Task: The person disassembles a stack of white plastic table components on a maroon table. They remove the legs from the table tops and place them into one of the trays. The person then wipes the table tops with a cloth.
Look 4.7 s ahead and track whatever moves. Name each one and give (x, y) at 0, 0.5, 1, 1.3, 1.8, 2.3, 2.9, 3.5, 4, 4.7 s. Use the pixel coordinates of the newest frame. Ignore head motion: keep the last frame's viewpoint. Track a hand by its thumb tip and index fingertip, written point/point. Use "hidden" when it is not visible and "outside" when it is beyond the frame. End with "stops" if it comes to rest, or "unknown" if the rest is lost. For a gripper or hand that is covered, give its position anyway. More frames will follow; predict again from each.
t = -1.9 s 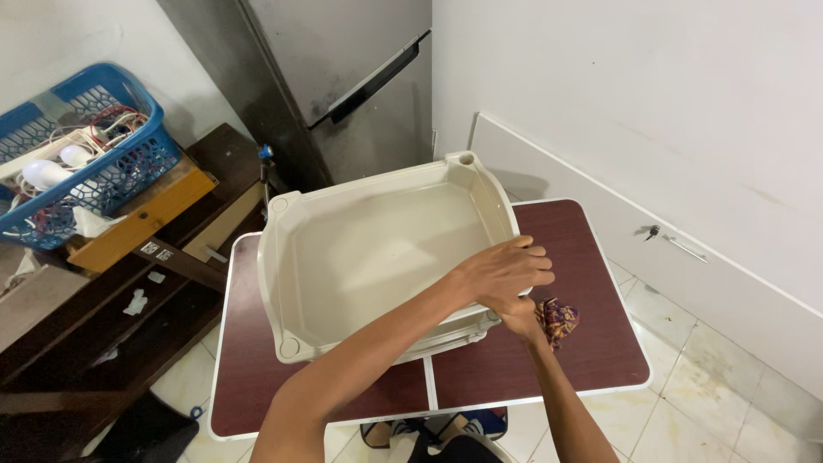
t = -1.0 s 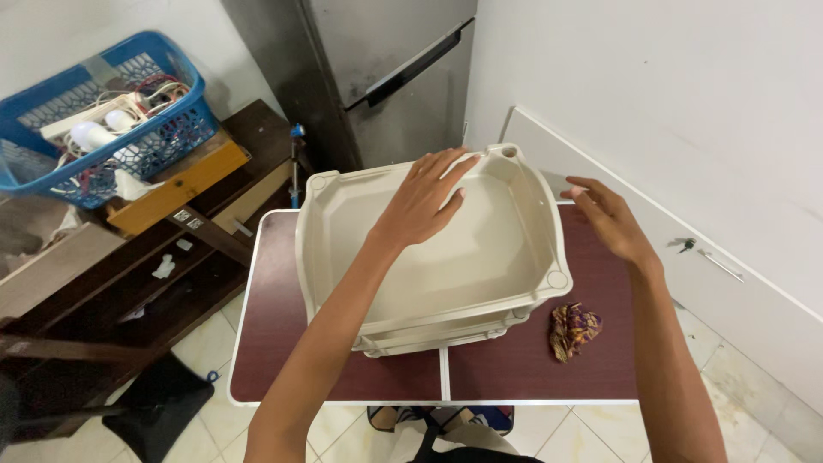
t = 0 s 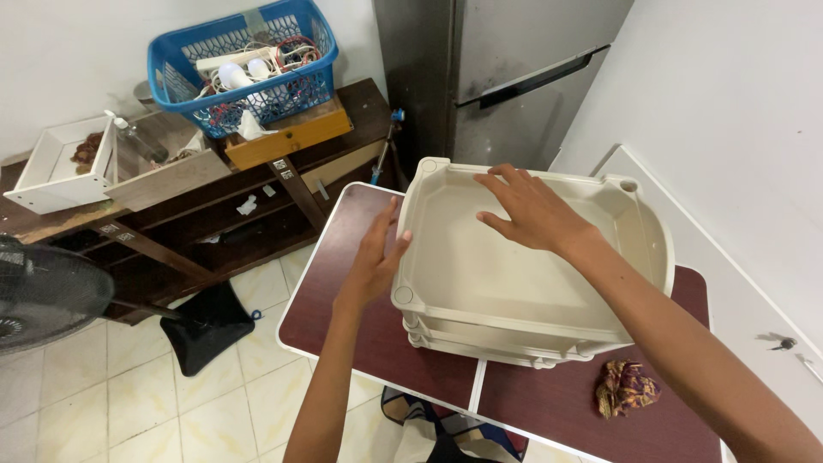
left hand: (408, 234)/(392, 199) (420, 245)/(424, 203) (393, 314)/(403, 286) (419, 301)/(429, 300) (426, 284)/(425, 282) (427, 280)/(430, 282) (426, 280)/(428, 276) (421, 304)/(421, 310) (363, 255)/(396, 252) (462, 178)/(452, 171)
right hand: (481, 217)/(478, 177) (459, 228)/(460, 177) (386, 320)/(379, 277) (392, 308)/(402, 287) (398, 305)/(402, 292) (397, 305)/(403, 294) (396, 303)/(405, 292) (395, 304)/(404, 286) (496, 207)/(503, 179) (660, 194)/(623, 193)

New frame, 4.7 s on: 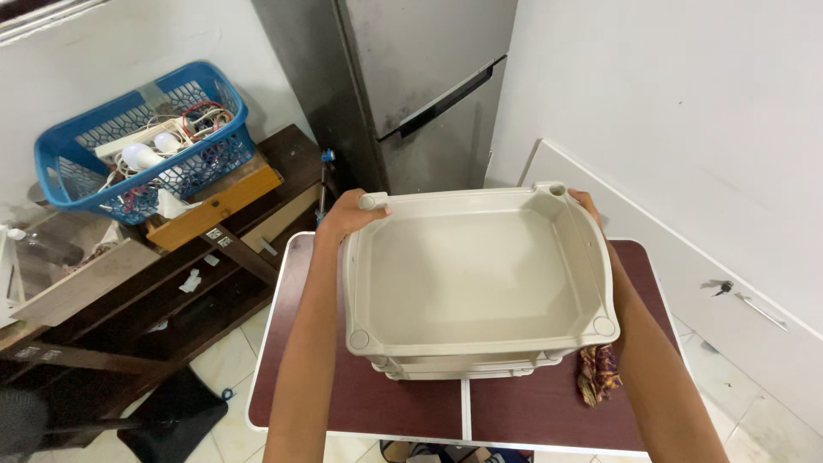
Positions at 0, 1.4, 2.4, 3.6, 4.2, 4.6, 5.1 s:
cream plastic tray with capped corners: (476, 270) (469, 278) (460, 285) (475, 269) (483, 275) stops
left hand: (389, 213)/(379, 208) (377, 220)/(376, 195) (569, 201)/(557, 198) (421, 201)/(407, 165) (360, 254)/(362, 240) (369, 246)/(362, 222) (355, 268)/(361, 265)
right hand: (571, 189)/(541, 194) (551, 191)/(533, 199) (556, 233)/(553, 217) (589, 239)/(590, 226) (593, 268)/(586, 270) (608, 264)/(607, 265) (608, 266)/(604, 267)

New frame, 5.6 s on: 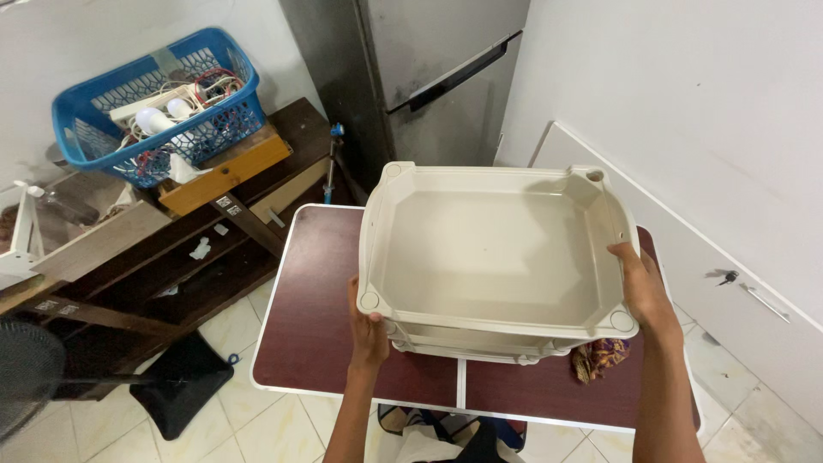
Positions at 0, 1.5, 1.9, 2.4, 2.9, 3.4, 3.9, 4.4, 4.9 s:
cream plastic tray with capped corners: (498, 250) (502, 254) (510, 247) (563, 228) (553, 186) (447, 143) (278, 200) (295, 255) (313, 283)
left hand: (375, 313)/(381, 281) (403, 190)/(399, 167) (399, 186)/(398, 172) (486, 157)/(481, 134) (453, 136)/(454, 98) (339, 148)/(327, 100) (204, 225)/(190, 229) (235, 277)/(228, 276) (259, 304)/(250, 301)
right hand: (617, 247)/(616, 244) (617, 256)/(610, 258) (631, 248)/(621, 252) (702, 198)/(687, 194) (726, 162)/(822, 127) (524, 160)/(555, 122) (320, 219)/(358, 168) (320, 275)/(346, 240) (339, 301)/(359, 272)

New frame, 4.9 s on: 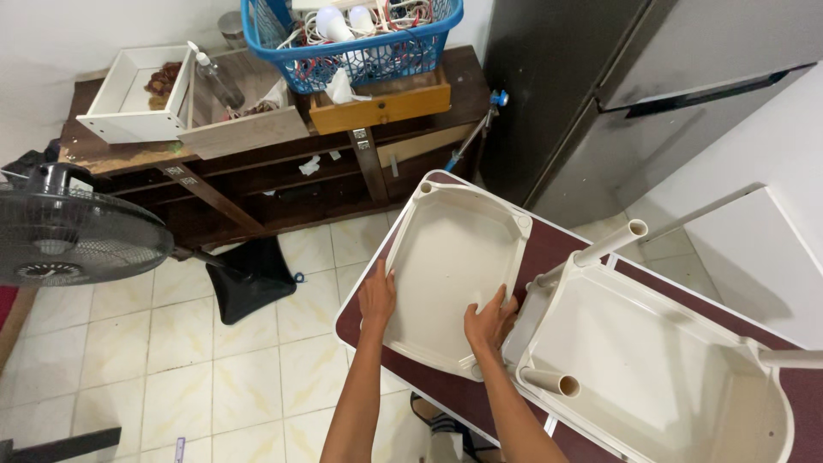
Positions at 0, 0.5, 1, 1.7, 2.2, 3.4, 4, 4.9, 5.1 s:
cream plastic tray with capped corners: (453, 274) (439, 291) (439, 295) (442, 288) stops
left hand: (393, 272)/(383, 264) (388, 282)/(379, 272) (391, 283)/(383, 272) (405, 280)/(392, 269) (604, 283)/(617, 282) outside outside outside outside
right hand: (475, 306)/(507, 286) (465, 319)/(491, 296) (463, 321)/(488, 299) (422, 301)/(448, 275) (746, 386)/(792, 324) outside outside outside outside

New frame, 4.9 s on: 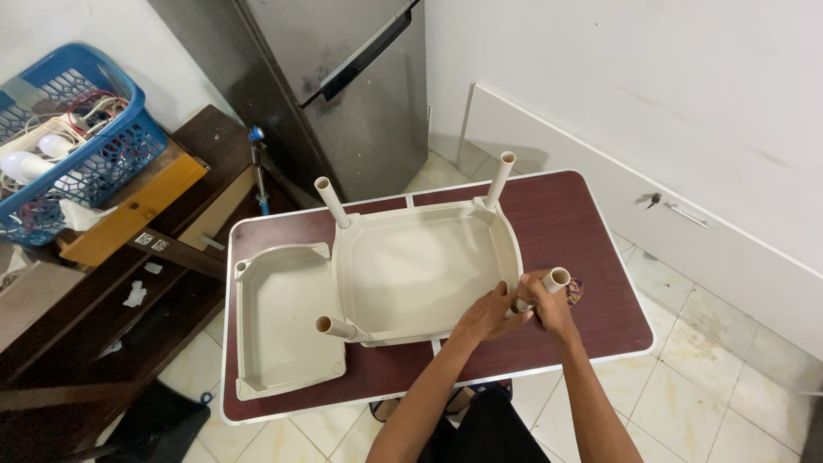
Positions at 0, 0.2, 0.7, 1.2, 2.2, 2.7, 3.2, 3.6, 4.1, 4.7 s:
cream plastic tube leg: (543, 288) (548, 284) (532, 251) (458, 230) (289, 316) (317, 325) stops
left hand: (535, 313)/(520, 300) (534, 316)/(526, 284) (519, 294)/(520, 288) (447, 267)/(448, 263) (287, 341)/(282, 328) (304, 345)/(294, 336) (300, 342)/(297, 337) (303, 348)/(303, 319) (349, 331)/(321, 293) (352, 324)/(338, 318)
right hand: (525, 277)/(533, 299) (531, 266)/(537, 285) (525, 254)/(529, 239) (443, 243)/(453, 223) (266, 345)/(282, 317) (291, 345)/(311, 334) (276, 395)/(272, 388) (337, 348)/(341, 339) (281, 357)/(294, 342) (296, 320)/(320, 341)

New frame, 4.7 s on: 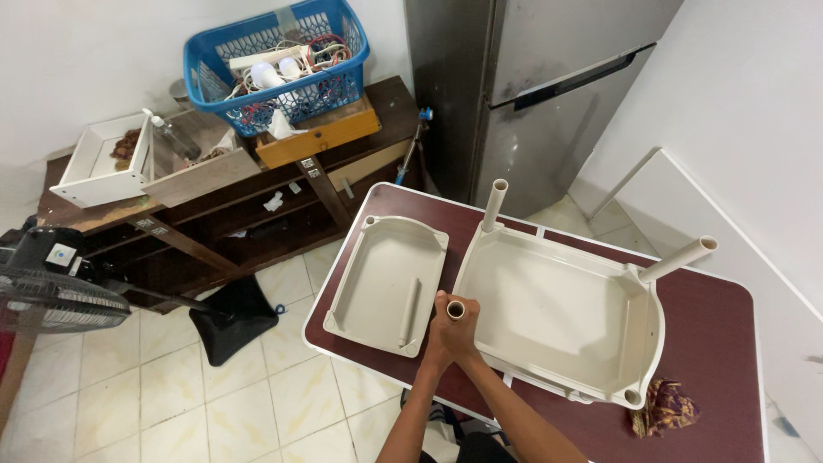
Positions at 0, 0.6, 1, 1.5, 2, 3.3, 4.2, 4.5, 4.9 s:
cream plastic tube leg: (455, 313) (455, 314) (458, 317) (461, 297) (410, 253) (393, 294) (401, 292) (406, 294) (414, 299)
left hand: (467, 320)/(456, 308) (463, 318)/(447, 301) (466, 324)/(466, 322) (467, 319)/(460, 290) (417, 290)/(407, 264) (387, 315)/(386, 300) (403, 288)/(399, 281) (453, 243)/(452, 229) (474, 261)/(466, 232)
right hand: (438, 292)/(450, 320) (437, 297)/(449, 321) (436, 312)/(451, 328) (445, 276)/(458, 294) (402, 240)/(409, 216) (380, 316)/(393, 308) (431, 322)/(422, 321) (621, 290)/(628, 276) (635, 315)/(659, 297)

